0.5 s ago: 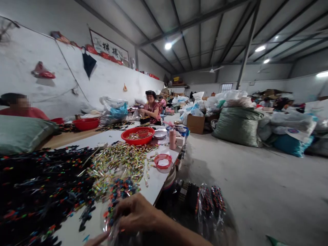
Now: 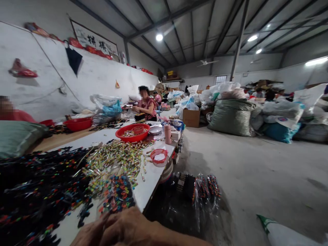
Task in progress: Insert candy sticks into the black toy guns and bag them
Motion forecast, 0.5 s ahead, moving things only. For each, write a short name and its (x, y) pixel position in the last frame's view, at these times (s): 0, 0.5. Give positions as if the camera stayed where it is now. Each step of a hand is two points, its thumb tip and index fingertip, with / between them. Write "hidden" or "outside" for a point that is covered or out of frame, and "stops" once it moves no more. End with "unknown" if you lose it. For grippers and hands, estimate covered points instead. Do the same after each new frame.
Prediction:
clear plastic bag of toy guns: (117, 202) (115, 215)
right hand: outside (117, 197)/(122, 197)

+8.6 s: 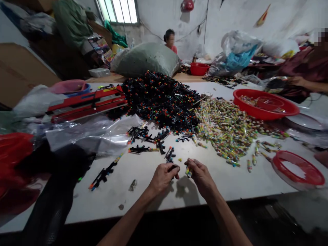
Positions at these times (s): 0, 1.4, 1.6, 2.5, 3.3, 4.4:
black toy gun: (173, 168) (175, 201) (168, 199) (137, 165) stops
black toy gun: (170, 154) (170, 154) (170, 154) (173, 160) (166, 167) (138, 149)
candy stick: (188, 170) (182, 198) (174, 198) (155, 156) (155, 156) hidden
left hand: (180, 167)/(181, 172) (180, 199)/(176, 207) (167, 197)/(166, 204) (179, 170)/(179, 170) (183, 176)/(179, 172) (172, 146)/(172, 144)
right hand: (188, 159)/(186, 164) (183, 201)/(188, 206) (177, 197)/(183, 204) (183, 174)/(182, 171) (188, 175)/(185, 172) (202, 154)/(205, 156)

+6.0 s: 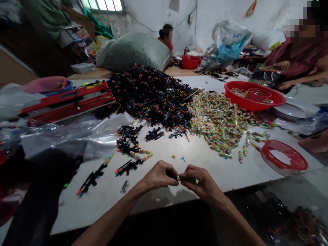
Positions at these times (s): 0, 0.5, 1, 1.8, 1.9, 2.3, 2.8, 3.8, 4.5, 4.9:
black toy gun: (171, 175) (149, 172) hidden hidden hidden hidden hidden hidden hidden hidden
black toy gun: (154, 135) (154, 135) (160, 129) (167, 158) (167, 158) (165, 158) (146, 138) hidden hidden hidden
black toy gun: hidden hidden hidden (158, 132) (158, 132) (158, 132) (158, 132) (170, 155) (173, 162) (171, 163)
candy stick: (179, 178) (168, 175) hidden hidden hidden hidden hidden hidden hidden hidden
candy stick: hidden hidden hidden (184, 162) (184, 162) (180, 166) (159, 137) hidden hidden hidden
left hand: (177, 183)/(180, 182) (160, 175)/(164, 166) (153, 136)/(158, 133) (179, 165)/(177, 160) (179, 165)/(177, 160) (179, 166)/(176, 162) (144, 141)/(136, 133) (177, 155)/(173, 150) (180, 159)/(176, 157) (179, 157)/(176, 158)
right hand: (181, 181)/(177, 181) (175, 174)/(172, 170) (191, 143)/(188, 142) (187, 164)/(181, 163) (186, 164)/(181, 162) (180, 168)/(178, 168) (200, 127)/(201, 126) (189, 165)/(188, 161) (190, 174)/(189, 168) (189, 175)/(184, 172)

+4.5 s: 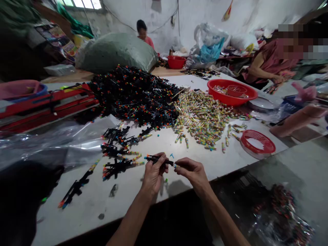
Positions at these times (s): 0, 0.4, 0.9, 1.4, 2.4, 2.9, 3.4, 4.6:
black toy gun: (159, 160) (158, 160) (142, 149) (142, 149) (142, 149) (142, 149) (142, 149) hidden
black toy gun: hidden hidden hidden (147, 124) (168, 173) (161, 187) hidden hidden
black toy gun: hidden hidden hidden hidden hidden hidden (149, 116) (159, 158)
candy stick: (176, 167) (174, 166) (155, 156) (155, 156) (155, 156) (155, 156) (155, 156) hidden
candy stick: hidden hidden hidden (183, 141) (175, 171) (169, 186) hidden hidden
left hand: (167, 155)/(164, 154) (165, 154)/(163, 156) (136, 135)/(133, 128) (151, 129)/(154, 122) (171, 174)/(173, 175) (166, 185)/(165, 194) (157, 117)/(158, 112) (164, 156)/(160, 151)
right hand: (176, 168)/(176, 164) (175, 170)/(171, 168) (170, 143)/(169, 138) (182, 144)/(184, 145) (176, 173)/(174, 172) (170, 191)/(170, 192) (163, 135)/(163, 136) (174, 170)/(171, 167)

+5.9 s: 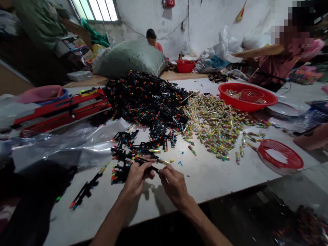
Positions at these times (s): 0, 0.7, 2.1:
black toy gun: hidden (166, 133) (159, 141)
left hand: (152, 161)/(151, 158) (168, 132)/(170, 132) (162, 151)/(162, 151)
right hand: (161, 175)/(156, 175) (191, 157)/(190, 156) (190, 143)/(188, 141)

